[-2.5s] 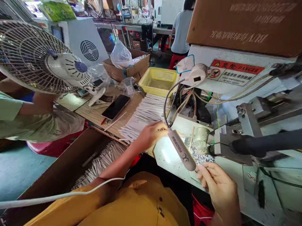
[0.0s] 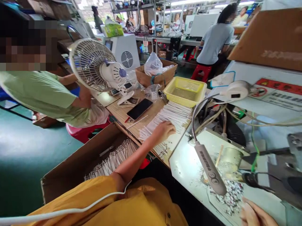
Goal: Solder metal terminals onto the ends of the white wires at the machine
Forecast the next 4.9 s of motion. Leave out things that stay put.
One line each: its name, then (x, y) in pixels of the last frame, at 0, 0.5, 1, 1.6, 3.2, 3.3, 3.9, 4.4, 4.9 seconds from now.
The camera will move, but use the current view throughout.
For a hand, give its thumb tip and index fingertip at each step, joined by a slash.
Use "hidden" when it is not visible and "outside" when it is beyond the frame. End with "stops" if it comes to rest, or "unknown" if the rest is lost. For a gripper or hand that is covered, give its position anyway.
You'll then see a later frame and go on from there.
thin white wire: hidden hidden hidden hidden hidden hidden (172, 132) (183, 140) (179, 145)
left hand: (177, 132)/(175, 133) (199, 162)/(200, 169) (202, 167)/(202, 172) (201, 167)/(200, 171) (175, 126)/(175, 128) (174, 126)/(175, 127) (176, 133)/(176, 133) (187, 146)/(187, 145) (201, 165)/(200, 173)

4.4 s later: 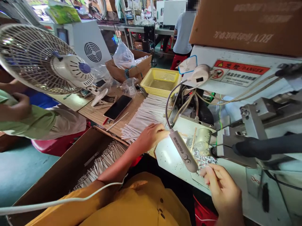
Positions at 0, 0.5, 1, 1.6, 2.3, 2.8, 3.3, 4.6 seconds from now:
thin white wire: (164, 131) (161, 137) (162, 136) (162, 137) (137, 137) hidden hidden hidden
thin white wire: hidden hidden hidden hidden hidden hidden (156, 124) (162, 135)
left hand: (168, 137)/(169, 136) (182, 151)/(182, 158) (183, 152)/(180, 157) (185, 153)/(183, 156) (149, 137)/(148, 138) (156, 125)/(155, 126) (157, 128)/(163, 128) (183, 153)/(181, 158)
right hand: (207, 170)/(206, 169) (194, 158)/(194, 165) stops

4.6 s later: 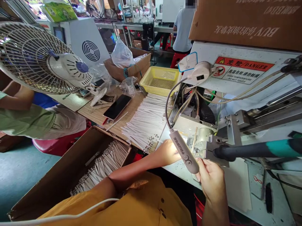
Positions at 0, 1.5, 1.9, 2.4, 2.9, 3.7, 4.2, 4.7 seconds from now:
thin white wire: hidden hidden (166, 131) (162, 134) (161, 135) (159, 134) (140, 134) hidden
left hand: (183, 153)/(181, 158) (160, 129)/(158, 130) (170, 137)/(172, 141) (183, 152)/(184, 157) (186, 154)/(183, 157) (158, 137)/(162, 137) (152, 131)/(152, 132) (157, 123)/(157, 124)

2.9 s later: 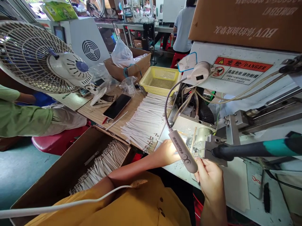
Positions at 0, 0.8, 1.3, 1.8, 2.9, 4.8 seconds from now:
thin white wire: (160, 135) (158, 134) (139, 133) hidden hidden hidden
left hand: (185, 153)/(183, 157) (157, 137)/(161, 137) (151, 131)/(152, 132) (156, 123)/(156, 124) (184, 154)/(184, 155) (162, 127)/(163, 129)
right hand: (194, 156)/(194, 167) (198, 173)/(196, 175) unknown

